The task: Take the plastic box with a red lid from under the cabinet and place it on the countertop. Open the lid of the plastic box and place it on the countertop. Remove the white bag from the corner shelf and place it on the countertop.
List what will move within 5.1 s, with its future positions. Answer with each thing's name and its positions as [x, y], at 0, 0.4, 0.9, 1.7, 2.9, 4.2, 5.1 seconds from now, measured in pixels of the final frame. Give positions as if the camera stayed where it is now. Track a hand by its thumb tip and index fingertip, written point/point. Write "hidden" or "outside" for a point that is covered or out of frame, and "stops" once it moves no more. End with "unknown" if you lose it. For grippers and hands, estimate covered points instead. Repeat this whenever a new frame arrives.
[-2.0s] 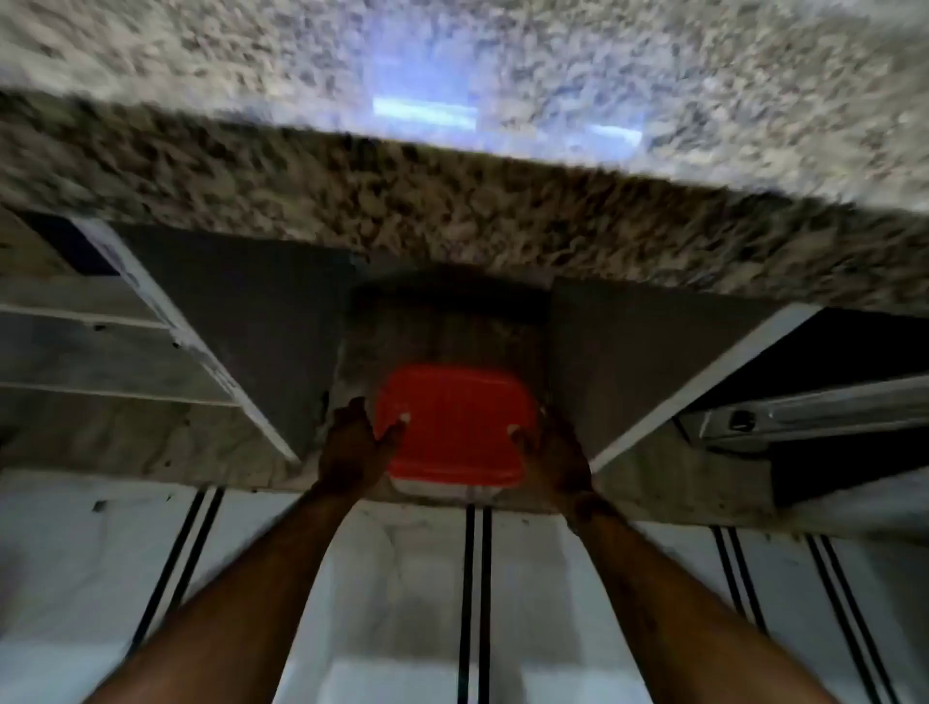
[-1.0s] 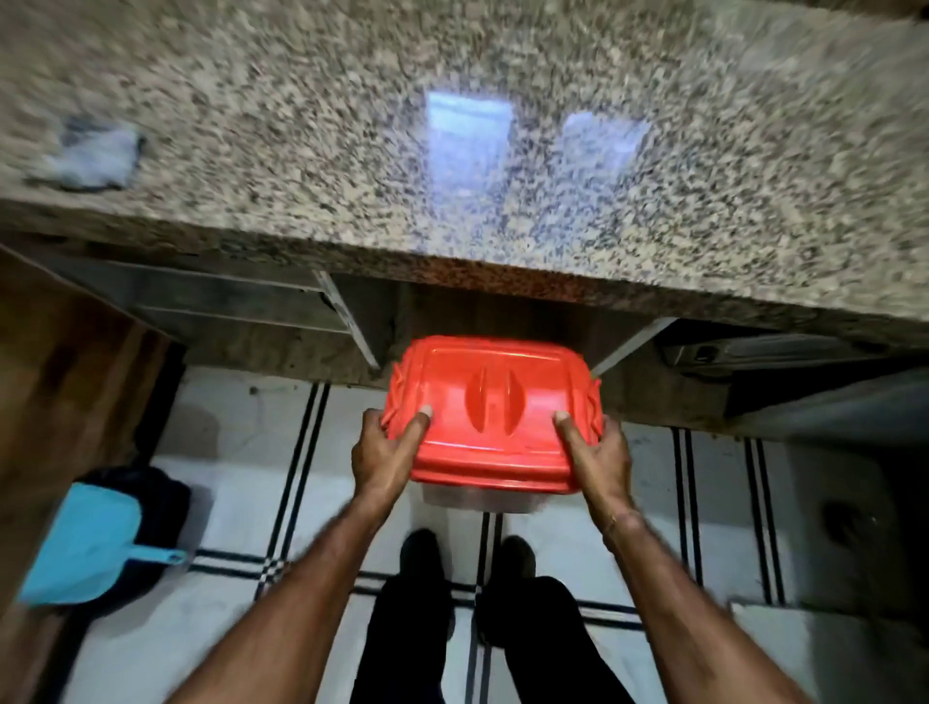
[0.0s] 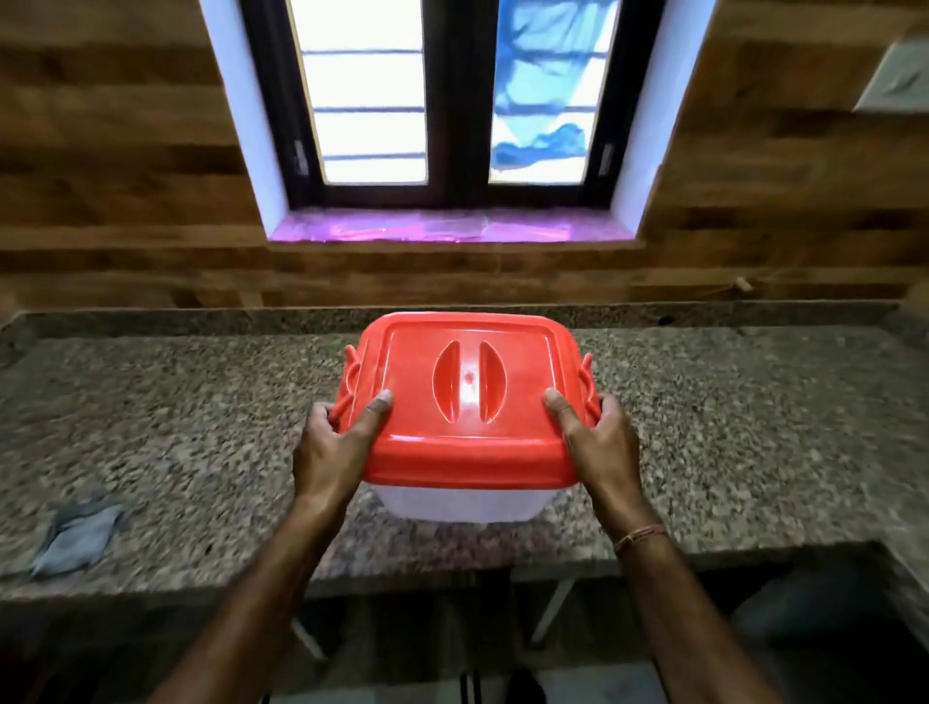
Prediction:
translucent plastic box: [466, 501] [549, 409] [554, 402] [544, 405] [543, 358] [541, 357] [544, 365]
red plastic lid: [469, 392] [538, 350] [536, 354] [536, 356] [655, 305] [646, 427] [665, 415]
left hand: [387, 389]/[359, 409] [489, 335]/[454, 363] [454, 315]/[462, 356] [492, 318]/[459, 314] [598, 256]/[567, 266] [628, 329]/[594, 317] [478, 305]/[438, 288]
right hand: [547, 389]/[572, 395] [598, 332]/[613, 345] [599, 317]/[616, 323] [632, 323]/[617, 338] [719, 300]/[719, 290] [699, 416]/[709, 406] [514, 275]/[514, 266]

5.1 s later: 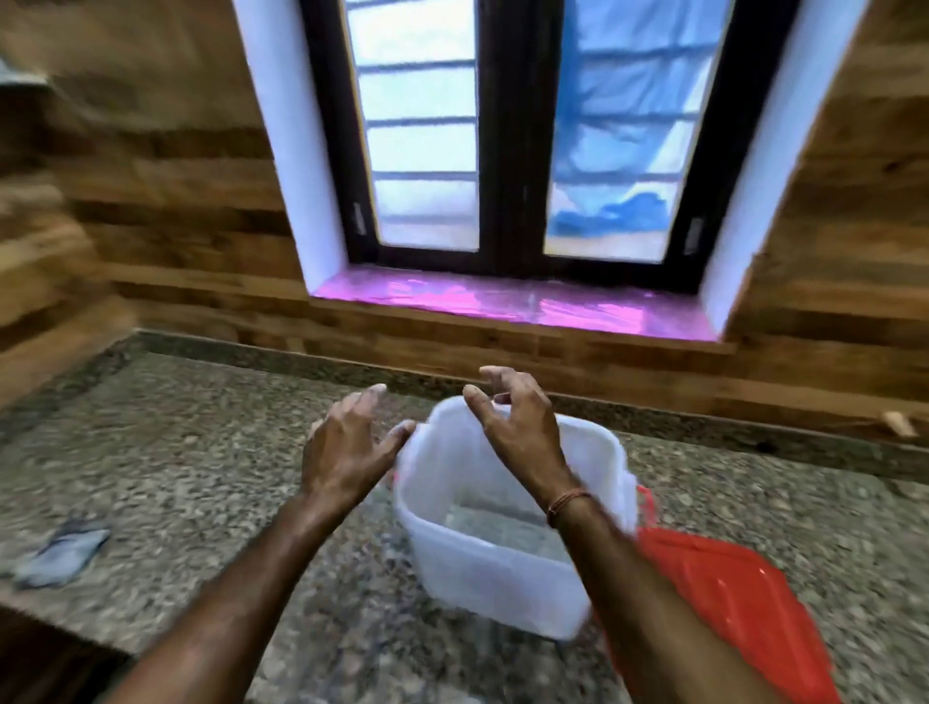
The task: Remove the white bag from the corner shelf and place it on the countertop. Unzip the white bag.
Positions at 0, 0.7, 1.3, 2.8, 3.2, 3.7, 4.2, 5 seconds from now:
white zippered bag: hidden outside outside outside outside [95, 414] [276, 526] [276, 506]
left hand: [414, 422]/[383, 390] outside outside outside outside outside [182, 513]/[141, 528] [93, 498]/[93, 507]
right hand: [467, 392]/[479, 377] outside outside outside outside [147, 317]/[143, 328] [311, 436]/[313, 434] [106, 568]/[126, 550]

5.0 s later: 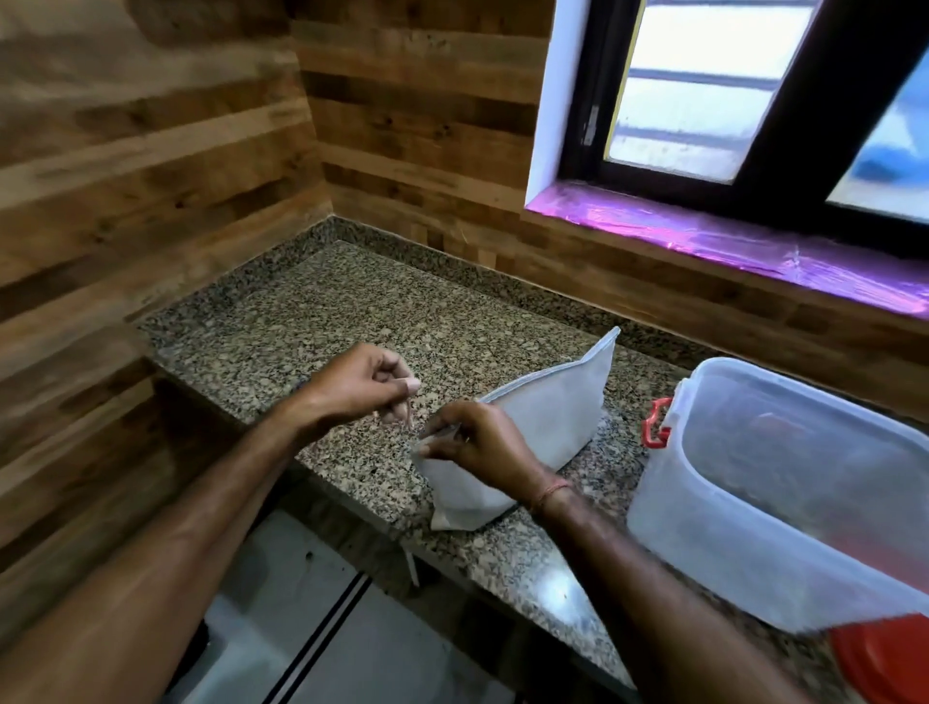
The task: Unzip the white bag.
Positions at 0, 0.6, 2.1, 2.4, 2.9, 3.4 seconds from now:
white zippered bag: [530, 428] [509, 429] [534, 439] [524, 442] [511, 448] [508, 445]
left hand: [416, 387]/[411, 394] [442, 452]/[429, 448] [486, 459]/[467, 430] [459, 463]/[450, 447] [422, 455]/[420, 445] [408, 451]/[417, 466]
right hand: [418, 452]/[426, 438] [429, 429]/[450, 435] [621, 319]/[618, 331] [599, 337]/[599, 349] [607, 348]/[606, 339] [608, 325]/[601, 343]

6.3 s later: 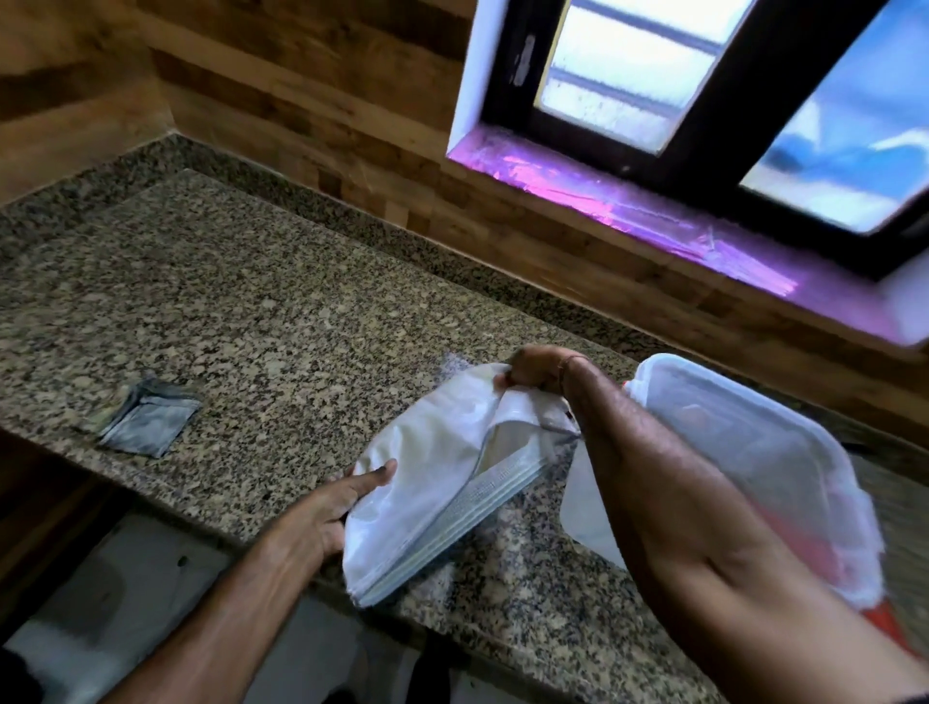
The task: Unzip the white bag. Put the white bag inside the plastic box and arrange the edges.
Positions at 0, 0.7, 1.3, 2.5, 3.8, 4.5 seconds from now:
white zippered bag: [447, 472] [751, 337] [772, 410] [804, 461] [809, 472] [791, 458]
left hand: [409, 470]/[394, 476] [756, 294]/[666, 267] [739, 397]/[694, 367] [765, 376]/[723, 348] [756, 386]/[760, 360] [728, 399]/[706, 401]
right hand: [495, 380]/[511, 387] [866, 272]/[840, 271] [874, 405]/[859, 384] outside [860, 417]/[849, 383] [823, 372]/[843, 382]

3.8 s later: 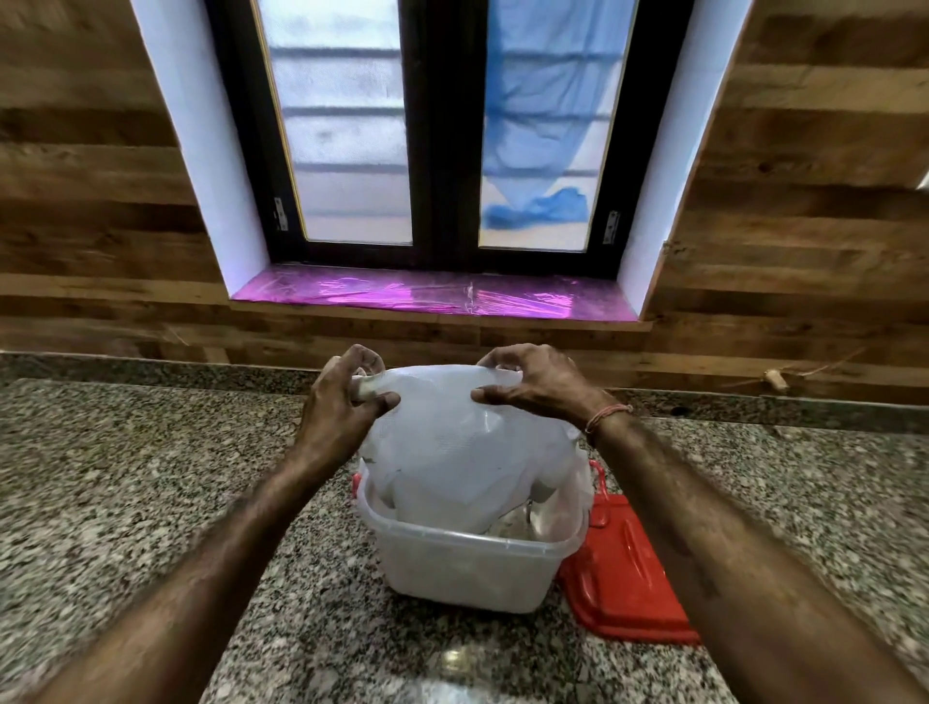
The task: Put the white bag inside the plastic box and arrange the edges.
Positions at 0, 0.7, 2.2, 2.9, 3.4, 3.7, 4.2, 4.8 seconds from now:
left hand: [398, 397]/[383, 378] [392, 414]/[381, 422] [397, 397]/[376, 415] [408, 366]/[372, 297] [417, 358]/[416, 324] [406, 357]/[402, 357] [408, 379]/[398, 363] [407, 359]/[369, 285]
right hand: [471, 392]/[479, 370] [460, 368]/[469, 371] [396, 349]/[399, 358] [428, 359]/[442, 362] [433, 361]/[436, 361] [437, 366]/[444, 363] [483, 357]/[468, 362] [482, 362]/[468, 365]

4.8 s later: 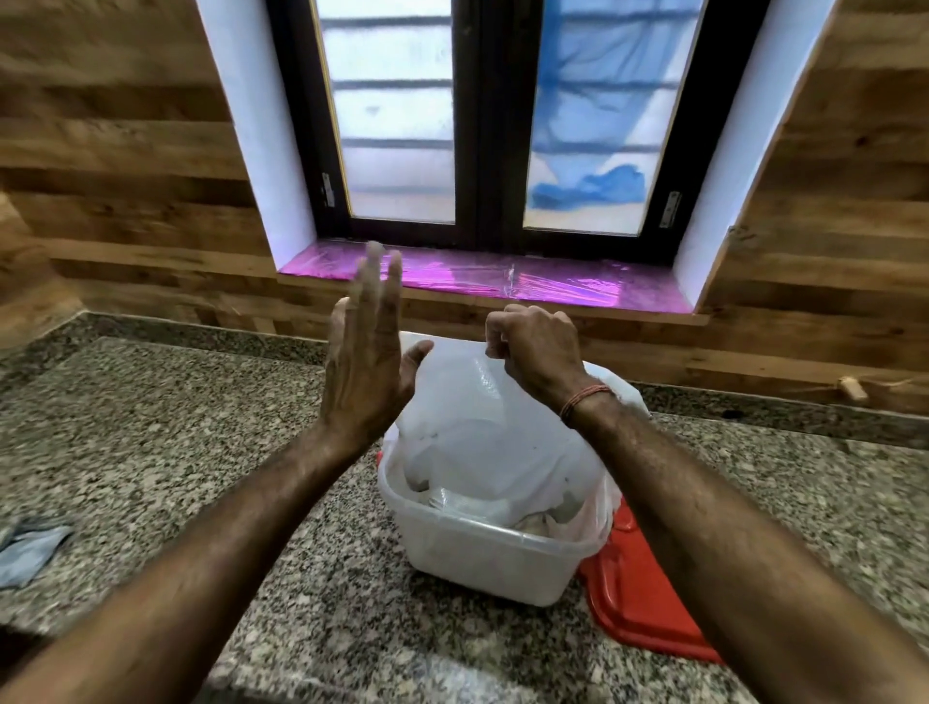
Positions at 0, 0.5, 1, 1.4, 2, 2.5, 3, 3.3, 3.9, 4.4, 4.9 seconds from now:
white zippered bag: [496, 433] [487, 444] [474, 429] [488, 425] [489, 431] stops
left hand: [431, 342]/[396, 264] [434, 378]/[423, 366] [428, 372]/[419, 380] [429, 357]/[431, 357] [579, 330]/[563, 324] [552, 311]/[543, 319] [600, 309]/[571, 315] [587, 299]/[571, 313] [553, 363]/[537, 350] [525, 357]/[509, 353] [536, 361]/[523, 360]
right hand: [511, 349]/[496, 351] [502, 358]/[487, 365] [568, 356]/[573, 350] [599, 360]/[604, 365] [582, 375]/[584, 369] [569, 415]/[581, 422] [564, 415]/[587, 412] [576, 420]/[600, 428] [599, 366]/[605, 378] [594, 365]/[589, 354] [595, 339]/[604, 343]

